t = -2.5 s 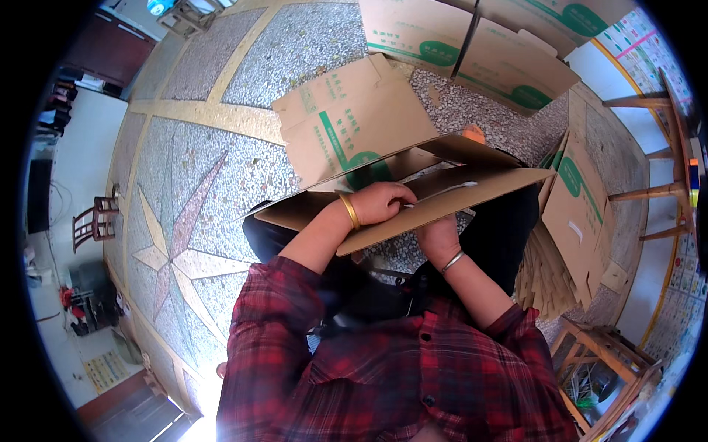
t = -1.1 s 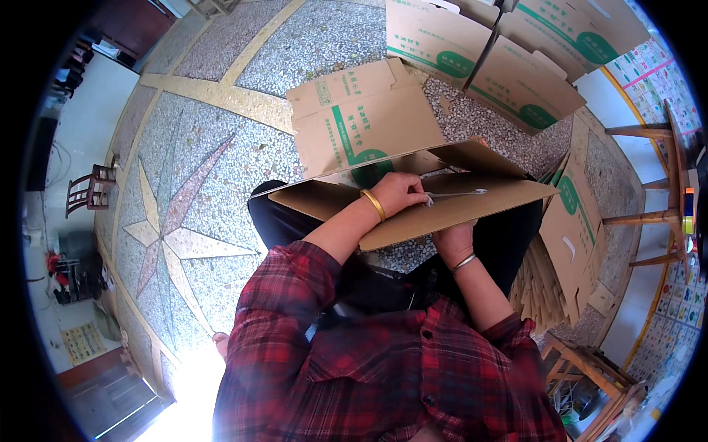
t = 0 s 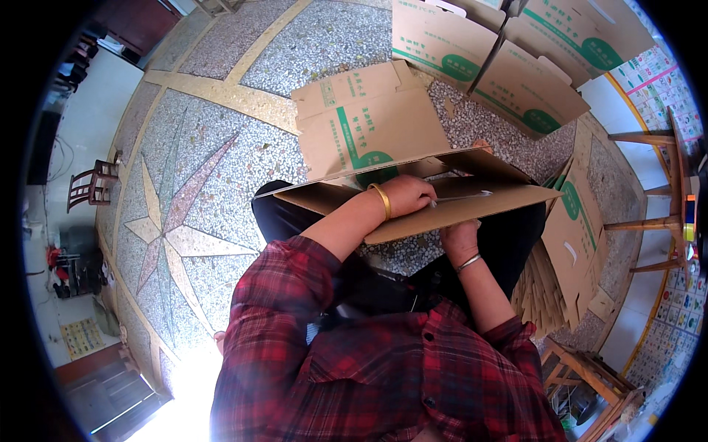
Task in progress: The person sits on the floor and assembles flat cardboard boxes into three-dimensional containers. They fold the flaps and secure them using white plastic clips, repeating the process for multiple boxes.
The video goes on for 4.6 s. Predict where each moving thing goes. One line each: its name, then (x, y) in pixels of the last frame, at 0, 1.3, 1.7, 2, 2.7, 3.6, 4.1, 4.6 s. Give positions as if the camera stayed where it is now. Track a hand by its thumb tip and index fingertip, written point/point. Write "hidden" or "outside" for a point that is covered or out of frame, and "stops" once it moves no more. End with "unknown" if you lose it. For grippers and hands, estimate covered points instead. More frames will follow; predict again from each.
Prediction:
cardboard box with green print: (426, 197) (418, 202) (420, 209) (421, 209) (424, 208) (440, 179) (449, 178) (468, 180)
white plastic handle clip: (456, 198) (446, 221) (447, 228) (447, 226) (447, 226) (461, 186) (469, 189) (478, 192)
left hand: (427, 202)/(431, 199) (423, 217)/(426, 218) (425, 220)/(428, 221) (427, 216)/(430, 216) (429, 231)/(426, 230) (445, 208)/(445, 201) (443, 229)/(451, 212) (412, 212)/(426, 192)
right hand: (441, 217)/(441, 207) (450, 212)/(453, 213) (456, 218)/(457, 219) (456, 217)/(456, 217) (452, 225)/(456, 222) (488, 211)/(473, 205) (491, 196)/(482, 200) (507, 205)/(480, 198)

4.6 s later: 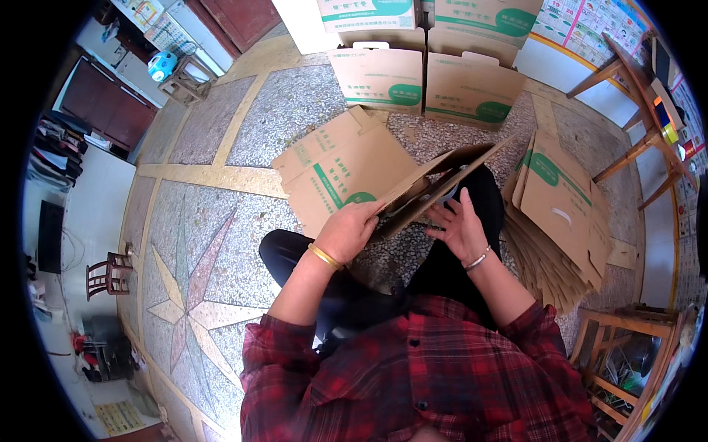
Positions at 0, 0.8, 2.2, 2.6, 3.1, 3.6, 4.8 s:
cardboard box with green print: (431, 186) (452, 189) (562, 212) (565, 193) stops
white plastic handle clip: (449, 194) hidden (562, 217) stops
left hand: (376, 222)/(383, 202) (432, 262)/(444, 236) (371, 209)/(376, 211) (337, 221)/(337, 221) (340, 239)/(343, 246) (333, 236)/(337, 241) (312, 241)/(322, 242)
right hand: (464, 190)/(443, 195) (496, 198)/(487, 187) (558, 258)/(562, 239) (515, 183)/(516, 170) (472, 174)/(465, 168) (466, 172)/(459, 165) (454, 168)/(448, 164)

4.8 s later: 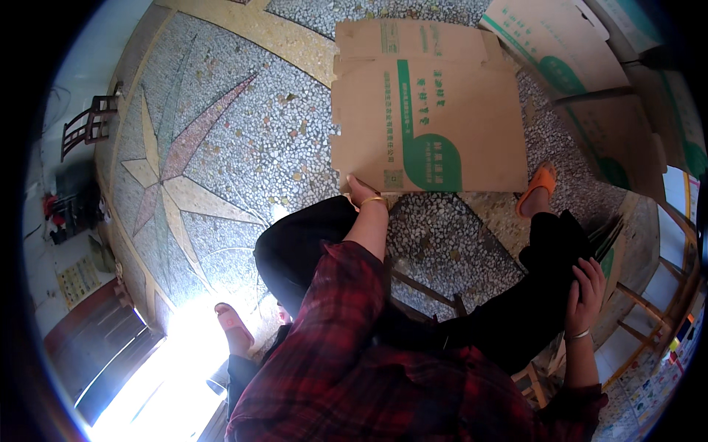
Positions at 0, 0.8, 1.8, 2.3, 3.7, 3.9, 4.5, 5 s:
cardboard box with green print: (427, 110) (498, 202) (606, 226) (634, 177) (621, 105) (668, 158) (514, 275) (521, 239)
left hand: (348, 174)/(358, 175) (395, 258)/(399, 205) (511, 304)/(524, 267) (408, 201)/(392, 169) (318, 281)/(332, 220) (353, 348)/(361, 295) (472, 314)/(503, 309) (466, 319)/(495, 314)
right hand: (579, 282)/(578, 269) (541, 303)/(579, 282) (616, 311)/(618, 293) (639, 348)/(648, 325) (623, 300)/(614, 264) (612, 305)/(596, 264) (592, 331)/(580, 296) (553, 314)/(558, 287)

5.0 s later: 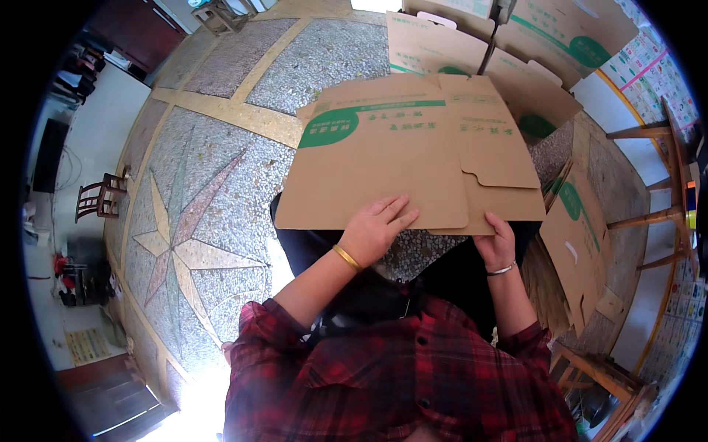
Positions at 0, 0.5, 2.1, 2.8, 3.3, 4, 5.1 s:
cardboard box with green print: (409, 155) (439, 90) (404, 47) (406, 99) (396, 109) (397, 157) (385, 110)
left hand: (397, 224)/(415, 209) (338, 179)/(330, 153) (253, 151)/(265, 134) (236, 129)/(265, 114) (218, 135)/(259, 110) (277, 149)/(301, 152) (332, 118)/(316, 118)
right hand: (490, 213)/(485, 193) (544, 208)/(540, 176) (537, 191)/(537, 168) (546, 165)/(538, 144) (548, 167)/(539, 146) (521, 157)/(513, 158) (478, 123)/(465, 124)

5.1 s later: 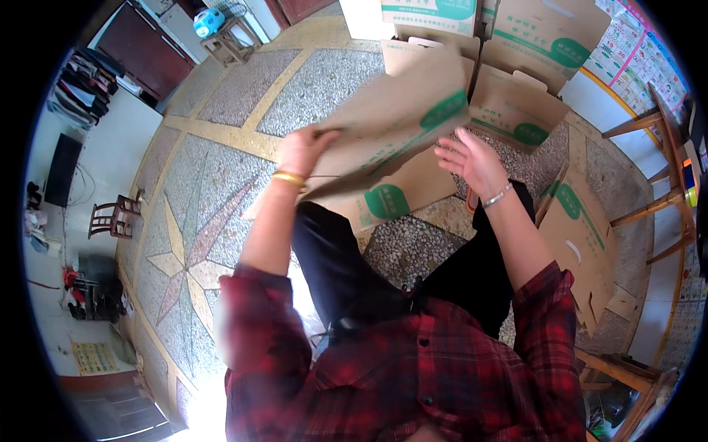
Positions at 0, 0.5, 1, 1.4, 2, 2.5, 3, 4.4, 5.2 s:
cardboard box with green print: (382, 127) (297, 42) (320, 25) (342, 44) (382, 142) (373, 151) (370, 164) (386, 72) (382, 95)
left hand: (337, 135)/(324, 137) (204, 143)/(210, 131) (195, 157)/(207, 133) (266, 159)/(269, 157) (279, 149)/(249, 126) (266, 144)/(247, 120) (270, 156)/(257, 149) (241, 113)/(252, 112) (252, 135)/(271, 134)
right hand: (463, 130)/(453, 134) (487, 148)/(481, 153) (511, 123)/(485, 114) (577, 108)/(560, 91) (529, 110)/(525, 104) (526, 103)/(520, 101) (494, 96)/(494, 97) (515, 140)/(512, 135) (536, 144)/(523, 138)

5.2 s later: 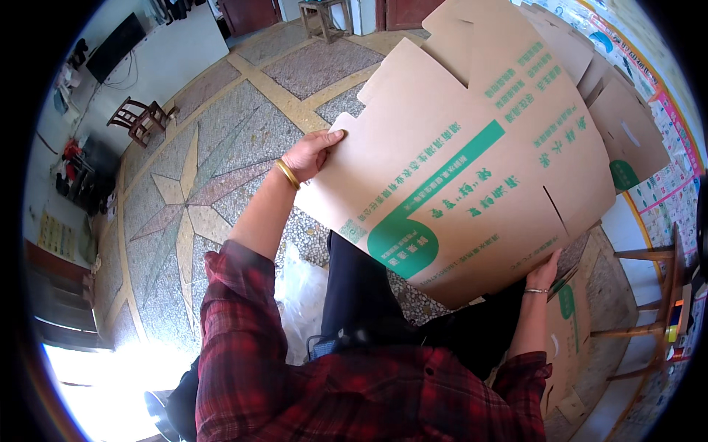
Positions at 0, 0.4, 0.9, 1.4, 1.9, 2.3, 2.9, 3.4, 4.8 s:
cardboard box with green print: (465, 155) (461, 157) (439, 172) (441, 180) (461, 165) (466, 164) (469, 156) (478, 152) (433, 193)
left hand: (339, 131)/(353, 138) (331, 133)/(354, 143) (327, 116)/(358, 135) (342, 135)/(353, 143) (320, 129)/(322, 128) (319, 129)/(322, 128) (321, 127)/(324, 128) (326, 130)/(323, 138) (448, 188)/(415, 147)
right hand: (560, 248)/(551, 238) (561, 238)/(551, 227) (552, 228)/(541, 223) (556, 242)/(546, 234) (577, 212)/(563, 205) (584, 214)/(571, 205) (582, 218)/(569, 209) (593, 222)/(580, 211) (475, 165)/(483, 180)

